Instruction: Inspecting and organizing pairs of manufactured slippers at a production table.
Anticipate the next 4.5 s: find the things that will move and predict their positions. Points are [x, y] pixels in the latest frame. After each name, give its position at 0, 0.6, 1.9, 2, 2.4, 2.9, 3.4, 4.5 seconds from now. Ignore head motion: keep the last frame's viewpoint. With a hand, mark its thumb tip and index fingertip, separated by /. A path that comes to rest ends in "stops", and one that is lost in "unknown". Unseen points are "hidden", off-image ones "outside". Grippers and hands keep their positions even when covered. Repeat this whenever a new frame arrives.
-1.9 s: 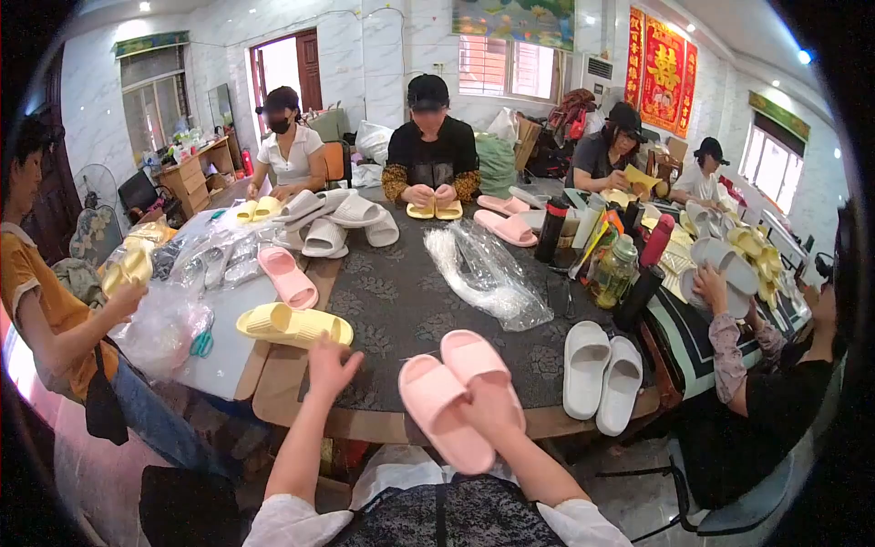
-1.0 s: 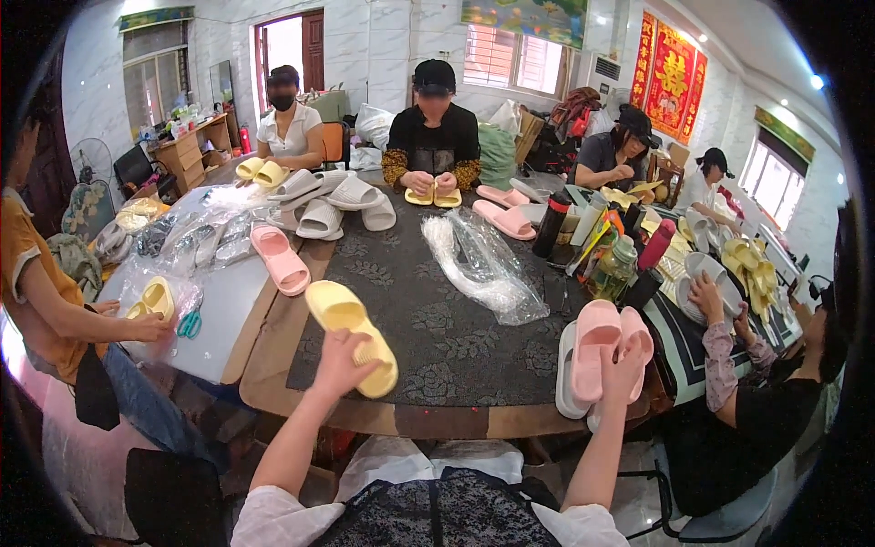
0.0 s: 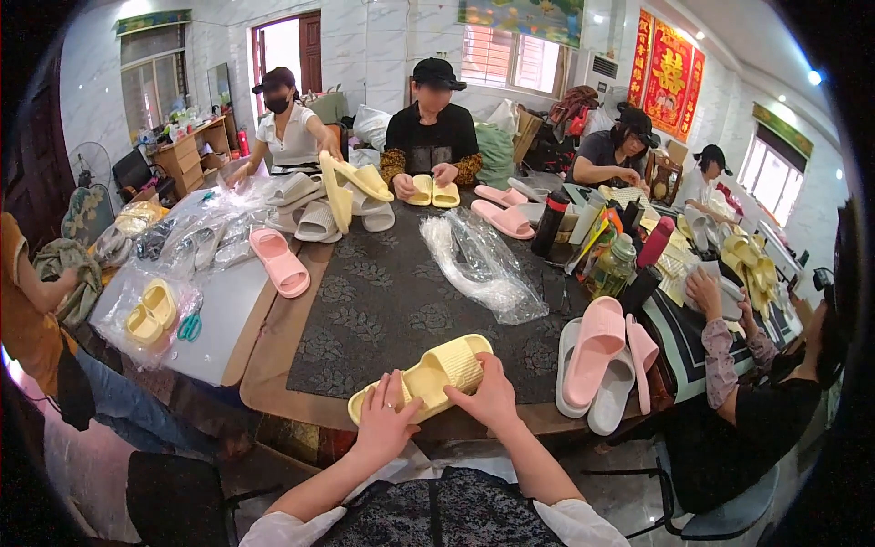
pair of pink slippers: [607, 353] [607, 353] [607, 353] [607, 353] [607, 353] [608, 343] [695, 310] [695, 310]
yellow slipper: [427, 377] [477, 395] stops
thin plastic tag fastener: hidden hidden hidden [512, 313] [529, 320] hidden hidden hidden
left hand: [413, 429]/[416, 399] [398, 392]/[396, 382] [430, 381]/[434, 380] stops
right hand: [449, 389]/[480, 357] [494, 392]/[495, 357] [510, 311]/[515, 310] [510, 312]/[515, 312] [534, 320]/[535, 322] [645, 341]/[641, 346] [530, 343]/[530, 340] [510, 415]/[502, 436]

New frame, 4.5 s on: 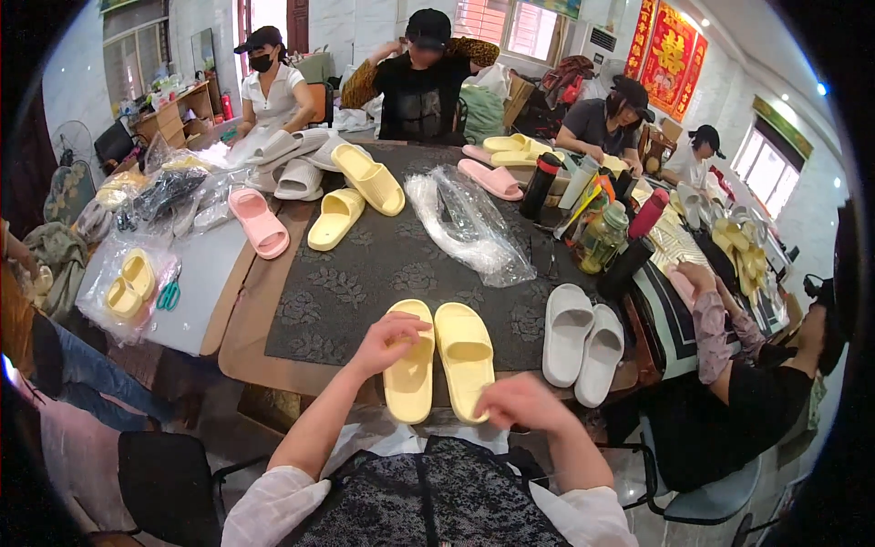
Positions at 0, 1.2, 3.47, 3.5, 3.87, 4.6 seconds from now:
left hand: [410, 344]/[414, 342] [427, 307]/[418, 307] [445, 318]/[446, 318] [444, 315]/[444, 316] [430, 299]/[433, 297] [426, 296]/[427, 289]
right hand: [497, 384]/[488, 406] [418, 360]/[424, 373] [465, 366]/[456, 355] [460, 373]/[456, 358] [445, 310]/[451, 298] [444, 303]/[446, 301]

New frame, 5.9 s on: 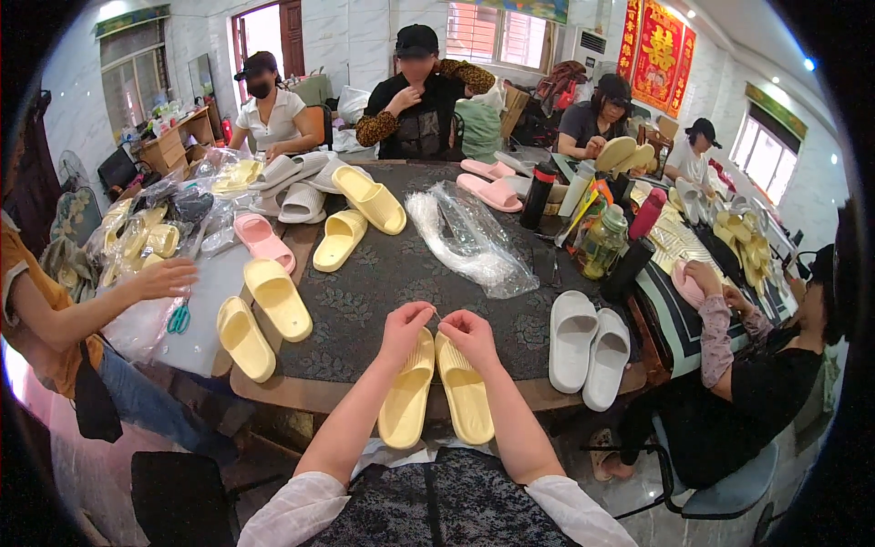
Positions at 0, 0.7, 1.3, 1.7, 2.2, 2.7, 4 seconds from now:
left hand: [429, 312]/[432, 308] [433, 314]/[435, 310] [435, 320]/[436, 320] [437, 322]/[438, 323] [437, 324]/[439, 325] [436, 320]/[437, 321] [340, 309]/[329, 294]

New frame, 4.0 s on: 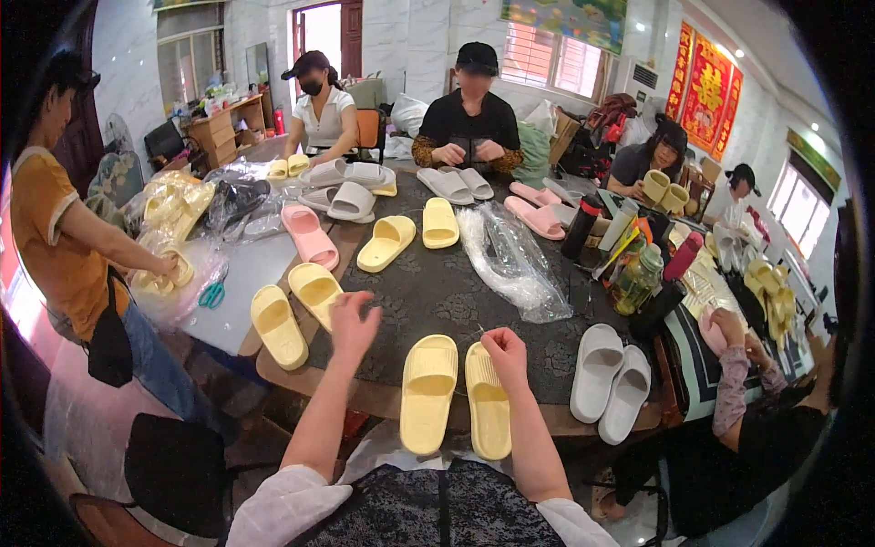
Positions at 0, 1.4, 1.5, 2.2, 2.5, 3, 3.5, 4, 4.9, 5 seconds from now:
yellow slipper: [488, 399] [504, 382] [530, 374] [643, 365] stops
yellow slipper: [428, 394] [454, 395] [480, 394] [593, 343] [578, 342] stops
pair of yellow slippers: [301, 313] [371, 362] [376, 366] [457, 390] stops
left hand: [377, 311]/[368, 295] [372, 360]/[360, 360] [378, 365]/[366, 364] [461, 408]/[452, 391] [457, 414]/[451, 395] [452, 353]/[447, 351] [468, 324]/[469, 321] stops
right hand: [483, 337]/[486, 338] [474, 388]/[487, 392] [505, 388]/[517, 391] [594, 356]/[611, 350] [473, 344]/[484, 340] [477, 331]/[482, 333] stops

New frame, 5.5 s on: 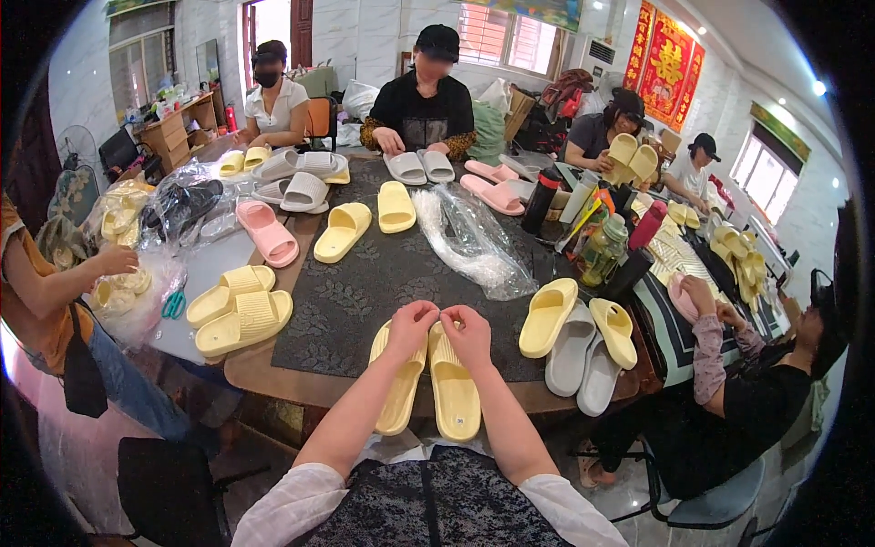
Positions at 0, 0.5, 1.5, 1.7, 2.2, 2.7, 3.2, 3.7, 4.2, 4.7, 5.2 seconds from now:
left hand: [434, 312]/[435, 312] [433, 309]/[432, 308] [434, 310]/[434, 309] [434, 313]/[435, 314] [433, 310]/[433, 310] [435, 313]/[434, 313] [433, 310]/[433, 310] [435, 314]/[435, 314] [432, 309]/[432, 309] [432, 310]/[433, 309] [402, 291]/[403, 273]

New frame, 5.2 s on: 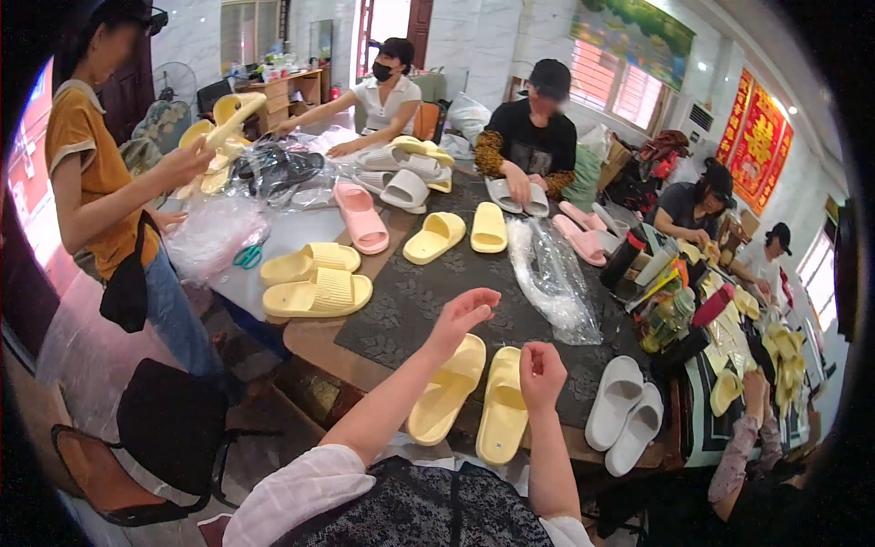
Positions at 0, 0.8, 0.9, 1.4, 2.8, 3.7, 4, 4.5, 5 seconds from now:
pair of yellow slippers: [474, 397] [474, 386] [492, 399] [654, 399] stops
pair of yellow slippers: [314, 280] [337, 302] [361, 318] [473, 376] [484, 391] stops
thin plastic tag fastener: [521, 346] hidden hidden hidden hidden [513, 327] [506, 331] [504, 336] [502, 337]
left hand: [488, 309]/[493, 292] [333, 287]/[329, 272] [360, 300]/[355, 294] [467, 360]/[462, 348] [470, 371]/[477, 347] [508, 337]/[507, 328] [498, 338]/[499, 333] stops
right hand: [526, 351]/[529, 350] [471, 382]/[491, 389] [501, 392]/[514, 398] [661, 394]/[665, 401] [500, 338]/[502, 323] [515, 336]/[517, 335] [510, 333]/[511, 330] [506, 340]/[506, 339] [506, 339]/[504, 338]

